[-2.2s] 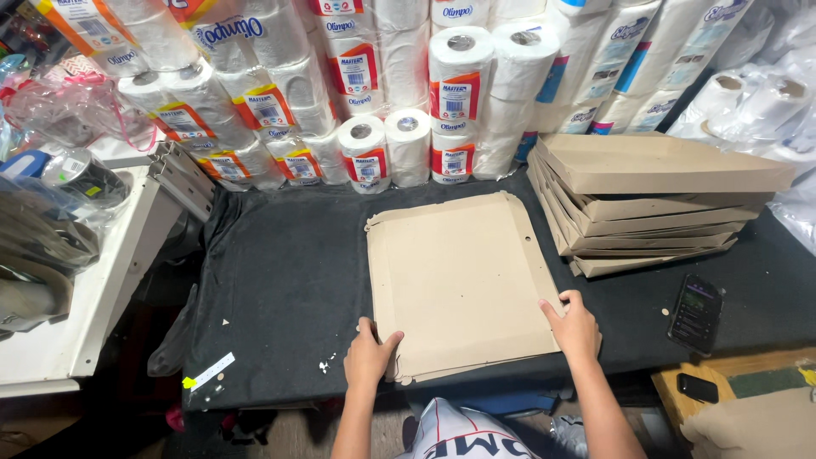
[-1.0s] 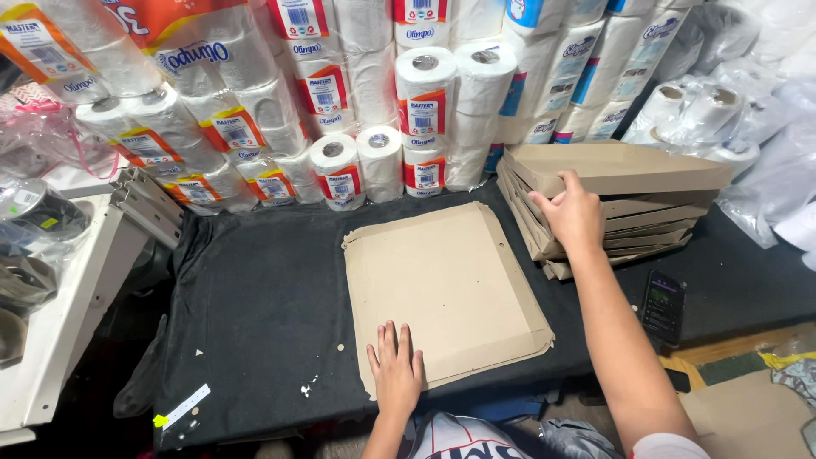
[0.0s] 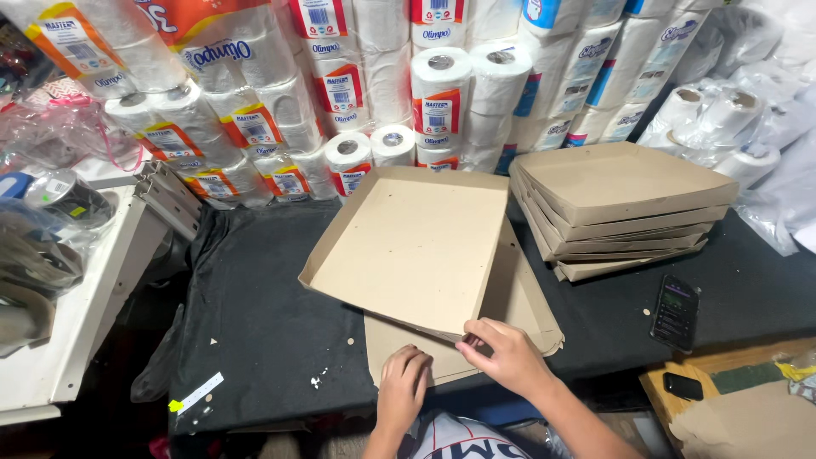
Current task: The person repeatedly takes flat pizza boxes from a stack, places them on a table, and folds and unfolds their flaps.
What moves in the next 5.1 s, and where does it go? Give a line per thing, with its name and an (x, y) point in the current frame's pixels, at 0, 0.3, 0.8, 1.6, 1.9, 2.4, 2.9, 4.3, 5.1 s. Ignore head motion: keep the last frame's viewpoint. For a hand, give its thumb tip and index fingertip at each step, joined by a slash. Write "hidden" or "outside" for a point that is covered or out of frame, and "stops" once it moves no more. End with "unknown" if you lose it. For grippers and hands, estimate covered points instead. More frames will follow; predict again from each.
brown cardboard pizza box tray: (411, 249) (395, 284) (395, 287) (432, 292) (446, 297) (424, 293) (420, 298) (456, 297) (457, 288)
left hand: (425, 368)/(426, 356) (439, 377)/(446, 365) (447, 368)/(456, 359) (399, 368)/(391, 360) (398, 394)/(411, 386) (450, 384)/(458, 385) (455, 375)/(457, 376) (394, 372)/(401, 373) (414, 387)/(418, 382)
right hand: (461, 345)/(469, 335) (462, 358)/(461, 354) (462, 364)/(458, 349) (530, 322)/(526, 324) (545, 301)/(537, 297) (490, 340)/(502, 310) (488, 358)/(486, 357) (561, 321)/(555, 317) (550, 312)/(558, 302)

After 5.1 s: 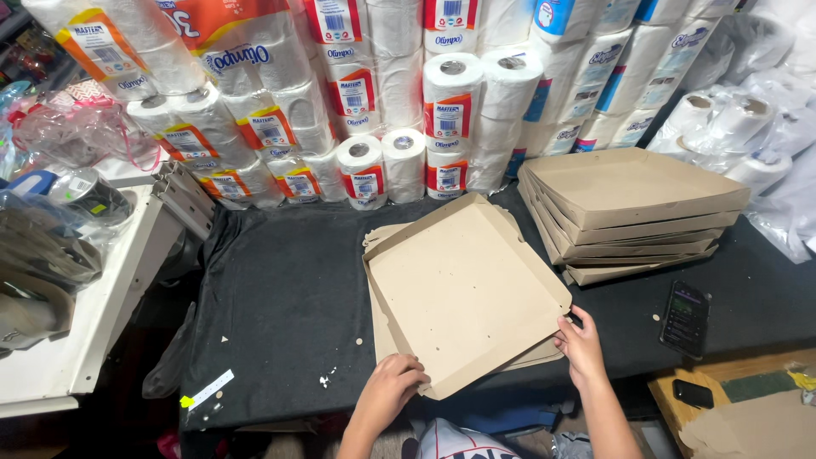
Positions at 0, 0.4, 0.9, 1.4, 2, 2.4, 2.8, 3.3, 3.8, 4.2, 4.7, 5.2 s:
brown cardboard pizza box tray: (465, 291) (459, 292) (456, 306) (463, 304) (464, 287) (467, 286) (467, 288) (468, 299) (454, 296) (456, 325) (442, 286) (456, 301)
left hand: (423, 388)/(426, 383) (445, 382)/(453, 384) (482, 402)/(475, 397) (372, 380)/(393, 369) (427, 386)/(432, 380) (434, 383)/(438, 381) (424, 379)/(436, 377) (417, 381)/(421, 364) (377, 354)/(382, 350) (332, 369)/(331, 371) (329, 342)/(321, 309) (390, 343)/(381, 322)
right hand: (559, 317)/(567, 307) (526, 334)/(533, 323) (505, 378)/(499, 358) (540, 343)/(532, 334) (562, 318)/(566, 307) (550, 323)/(573, 310) (546, 325)/(557, 312) (550, 338)/(553, 327) (563, 336)/(543, 308) (549, 336)/(573, 292) (562, 334)/(566, 322) (560, 331)/(565, 334)

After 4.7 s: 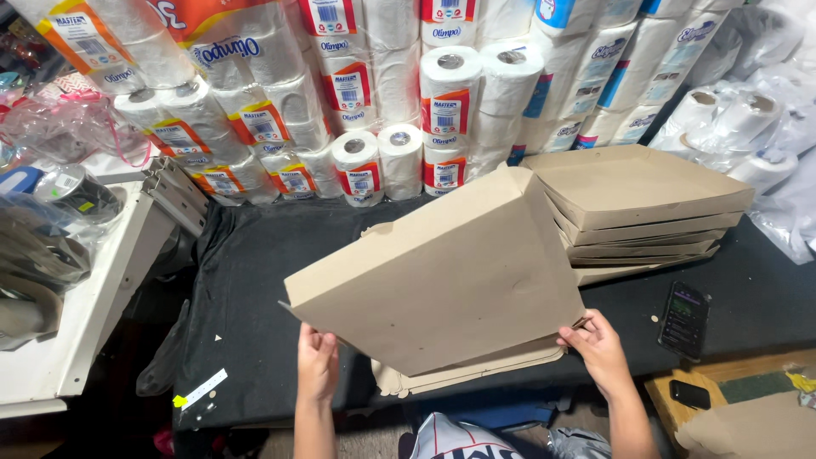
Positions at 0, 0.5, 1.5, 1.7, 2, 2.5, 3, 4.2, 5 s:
brown cardboard pizza box tray: (440, 283) (454, 297) (458, 292) (455, 292) (456, 282) (459, 293) (456, 294) (463, 302) (463, 302)
left hand: (324, 340)/(317, 306) (387, 340)/(378, 319) (390, 328)/(371, 316) (390, 329)/(371, 315) (388, 320)/(368, 298) (395, 328)/(376, 312) (396, 332)/(391, 311) (481, 359)/(486, 343) (479, 370)/(484, 351)
right hand: (560, 331)/(565, 319) (559, 328)/(563, 331) (559, 334)/(568, 345) (551, 338)/(565, 338) (560, 321)/(562, 308) (556, 334)/(552, 324) (549, 336)/(552, 326) (594, 208)/(586, 219) (645, 154)/(643, 159)

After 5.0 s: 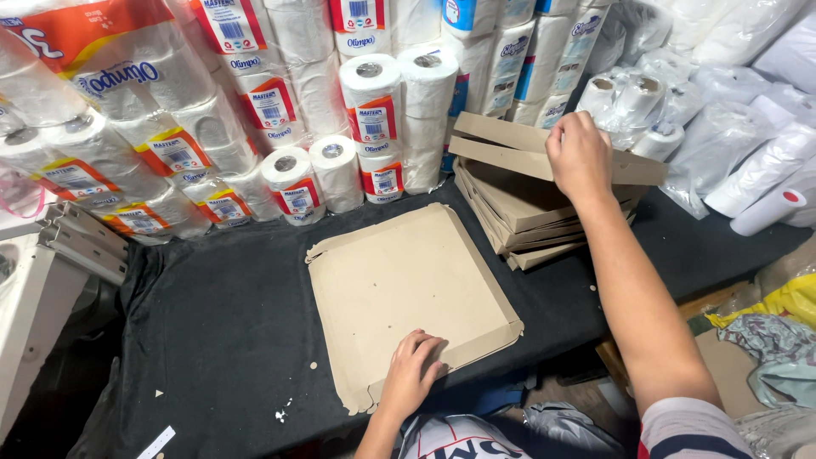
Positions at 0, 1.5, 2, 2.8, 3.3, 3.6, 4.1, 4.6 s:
brown cardboard pizza box tray: (555, 150) (531, 178) (540, 173) (533, 161) (494, 173) (451, 220) (373, 293) (364, 300)
brown cardboard pizza box tray: (551, 166) (519, 211) (523, 202) (513, 198) (600, 178) (535, 177) stops
left hand: (439, 363)/(442, 343) (506, 279)/(511, 238) (527, 253)/(534, 211) (526, 244)/(533, 209) (518, 260)/(505, 253) (479, 329)/(488, 304) (441, 378)/(445, 372) (434, 355)/(434, 355)
right hand: (557, 135)/(556, 140) (540, 213)/(544, 196) (552, 196)/(554, 195) (548, 177)/(549, 175) (528, 230)/(528, 228) (499, 277)/(500, 273) (430, 337)/(431, 338) (438, 353)/(442, 340)

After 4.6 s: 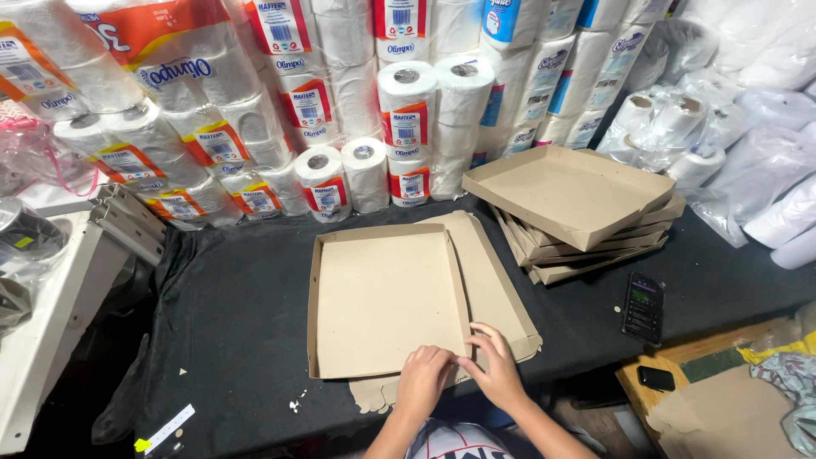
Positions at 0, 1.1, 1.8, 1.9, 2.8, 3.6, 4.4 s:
brown cardboard pizza box tray: (388, 301) (398, 303) (408, 306) (405, 306) (409, 302) (418, 297) (400, 304)
left hand: (453, 363)/(452, 363) (396, 364)/(397, 364) (415, 401)/(414, 399) (427, 398)/(426, 397) (434, 383)/(423, 378) (401, 390)/(392, 393) (446, 392)/(465, 388)
right hand: (457, 361)/(461, 348) (493, 346)/(493, 342) (501, 308)/(510, 291) (484, 322)/(498, 297) (487, 353)/(492, 319) (522, 309)/(528, 295) (467, 360)/(478, 330)

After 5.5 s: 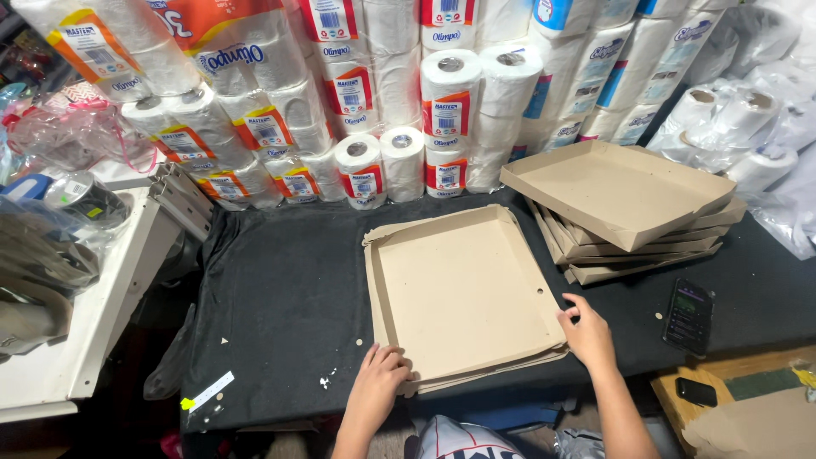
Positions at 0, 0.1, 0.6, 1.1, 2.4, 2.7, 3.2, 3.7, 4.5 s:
brown cardboard pizza box tray: (462, 296) (458, 294) (451, 289) (448, 291) (493, 311) (489, 274) (463, 284) (461, 308) (460, 298)
left hand: (393, 380)/(412, 377) (417, 386)/(416, 383) (447, 390)/(452, 383) (435, 381)/(456, 379) (408, 349)/(415, 338) (389, 350)/(399, 331) (391, 344)/(394, 335) (398, 347)/(389, 345) (400, 324)/(377, 316)
right hand: (562, 315)/(562, 295) (553, 310)/(557, 297) (516, 329)/(544, 296) (509, 331)/(522, 301) (597, 334)/(596, 301) (618, 331)/(634, 296) (580, 323)/(574, 297) (557, 332)/(561, 324) (546, 319)/(560, 312)

